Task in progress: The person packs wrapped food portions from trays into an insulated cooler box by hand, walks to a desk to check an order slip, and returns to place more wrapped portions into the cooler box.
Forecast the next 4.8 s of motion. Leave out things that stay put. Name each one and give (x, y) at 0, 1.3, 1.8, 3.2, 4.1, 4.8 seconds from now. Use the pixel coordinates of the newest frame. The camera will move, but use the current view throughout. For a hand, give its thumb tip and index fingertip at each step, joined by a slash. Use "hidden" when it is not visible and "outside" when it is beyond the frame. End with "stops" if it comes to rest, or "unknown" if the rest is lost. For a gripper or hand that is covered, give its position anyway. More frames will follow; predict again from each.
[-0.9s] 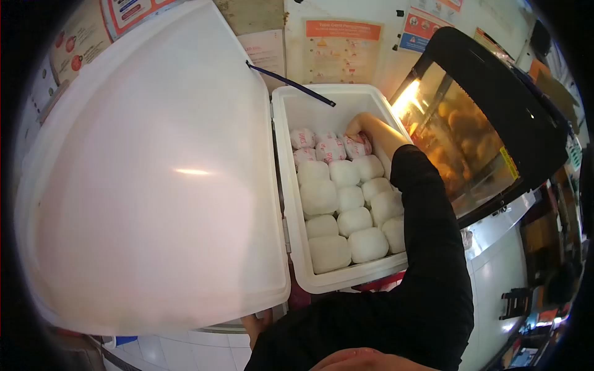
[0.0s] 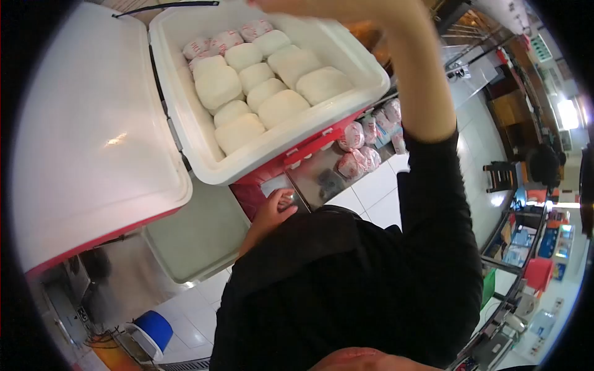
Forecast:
pair of portions wrapped in red-printed white paper: (358, 162) (355, 173) (346, 179) (359, 200) (234, 3) (240, 20)

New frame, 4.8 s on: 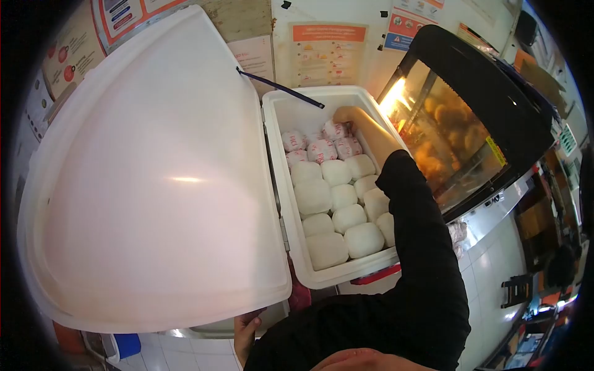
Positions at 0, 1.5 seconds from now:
pair of portions wrapped in red-printed white paper: (336, 130) (355, 141)
left hand: (261, 317)/(252, 295) (400, 256)/(392, 256)
right hand: (335, 119)/(338, 120) (410, 254)/(419, 246)

